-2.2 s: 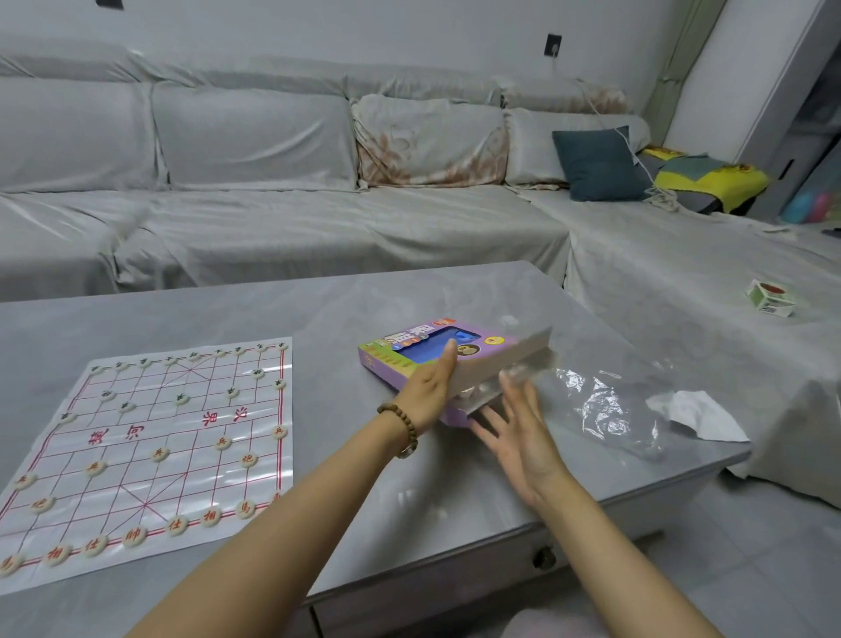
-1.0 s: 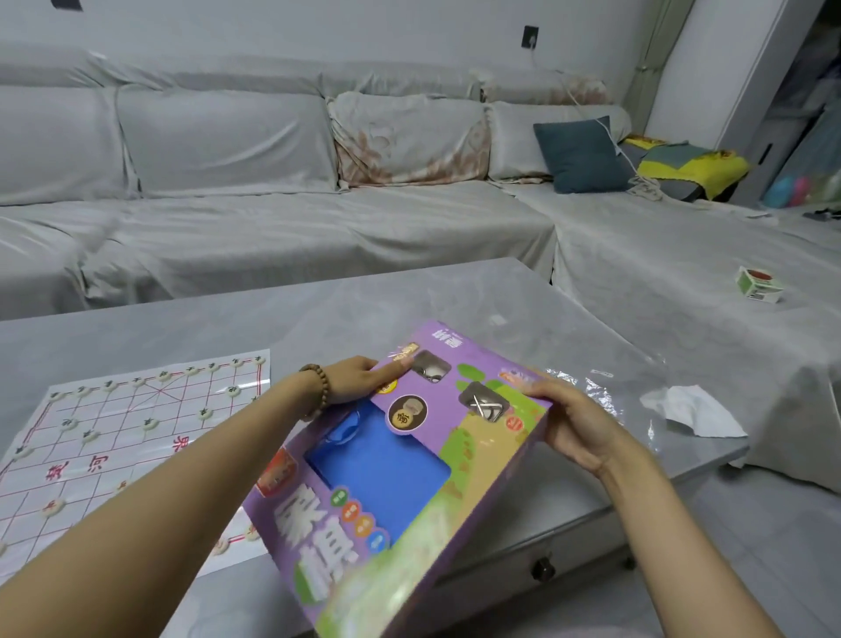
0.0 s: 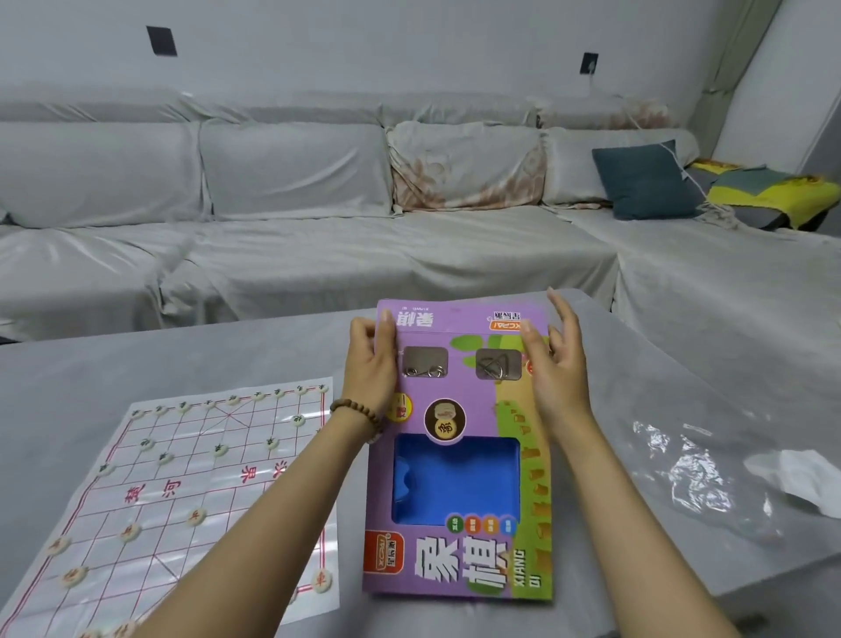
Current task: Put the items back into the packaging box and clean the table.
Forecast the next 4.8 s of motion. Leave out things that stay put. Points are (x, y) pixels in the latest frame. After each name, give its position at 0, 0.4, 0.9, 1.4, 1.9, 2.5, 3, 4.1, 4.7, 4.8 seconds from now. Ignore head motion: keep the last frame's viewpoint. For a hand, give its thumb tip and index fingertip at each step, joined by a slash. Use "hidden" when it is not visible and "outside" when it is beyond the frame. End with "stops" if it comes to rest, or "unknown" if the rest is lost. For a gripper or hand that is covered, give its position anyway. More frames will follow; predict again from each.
purple xiangqi packaging box: (460, 450) (453, 456) (455, 461) (456, 469) (456, 473) (456, 468) (456, 472) (485, 367) (526, 313) (528, 313)
left hand: (385, 309)/(389, 332) (381, 310)/(390, 320) (384, 318)/(388, 331) (377, 329)/(387, 341) (376, 332)/(371, 361) (378, 322)/(390, 335) (384, 318)/(400, 332) (472, 403)/(453, 379) (530, 338)/(511, 322) (529, 334)/(512, 321)
right hand: (522, 321)/(534, 297) (523, 318)/(521, 322) (518, 324)/(513, 331) (526, 324)/(526, 331) (522, 324)/(533, 333) (528, 322)/(533, 334) (507, 341)/(511, 341) (525, 393)/(528, 373) (558, 326)/(566, 312) (556, 327)/(566, 312)

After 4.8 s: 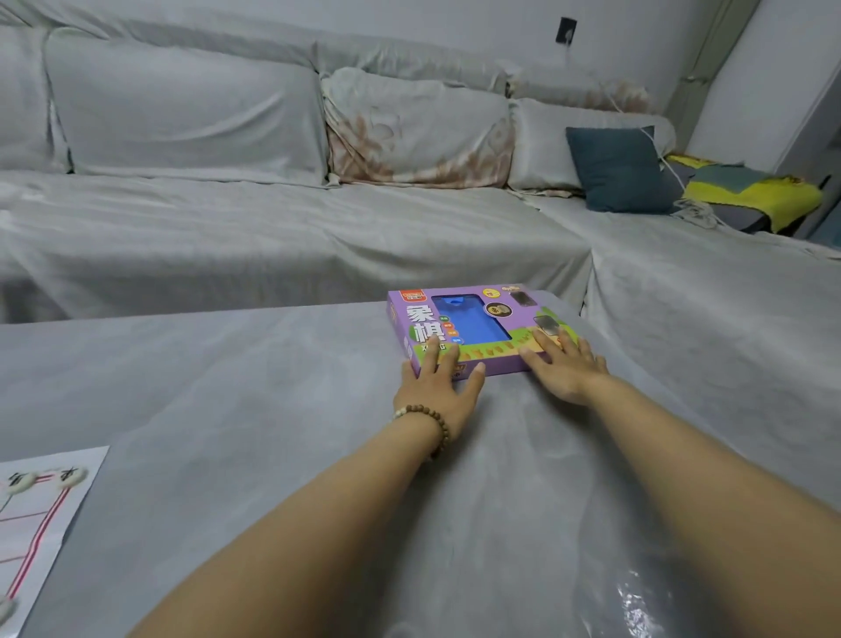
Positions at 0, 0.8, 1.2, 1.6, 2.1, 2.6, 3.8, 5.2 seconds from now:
clear plastic wrapper: (644, 602) outside outside outside outside outside hidden hidden
left hand: (479, 366)/(455, 340) outside/(415, 592) outside unknown
right hand: (520, 351)/(536, 328) outside unknown

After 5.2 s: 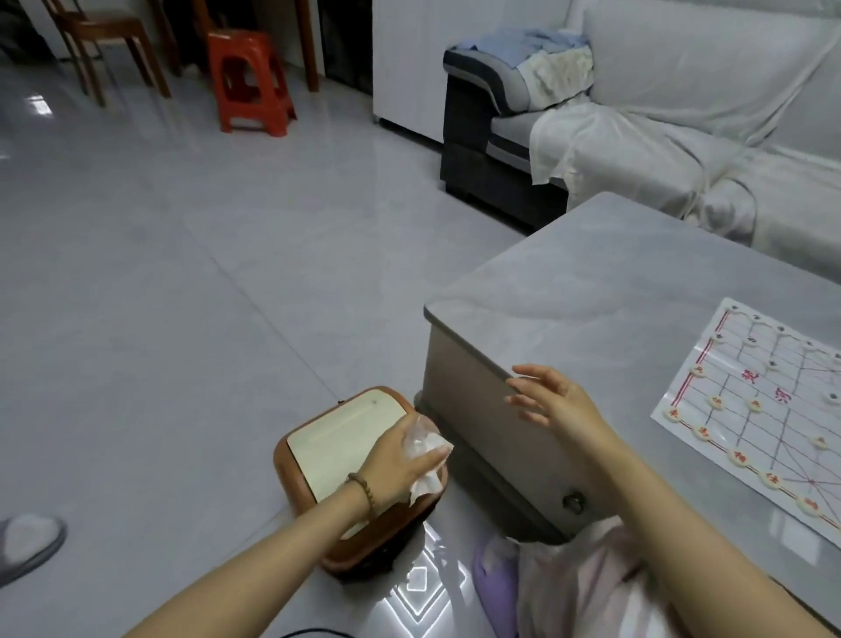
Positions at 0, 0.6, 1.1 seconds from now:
clear plastic wrapper: (419, 435) (385, 469) hidden
white paper tissue: (431, 467) (393, 483) hidden
cream trash can swing lid: (344, 445) (348, 420) (341, 417)
left hand: (449, 442)/(433, 427) (407, 472)/(383, 429) (431, 436)/(433, 435)
right hand: (513, 380)/(508, 369) (486, 398)/(479, 391) (496, 389)/(489, 382)

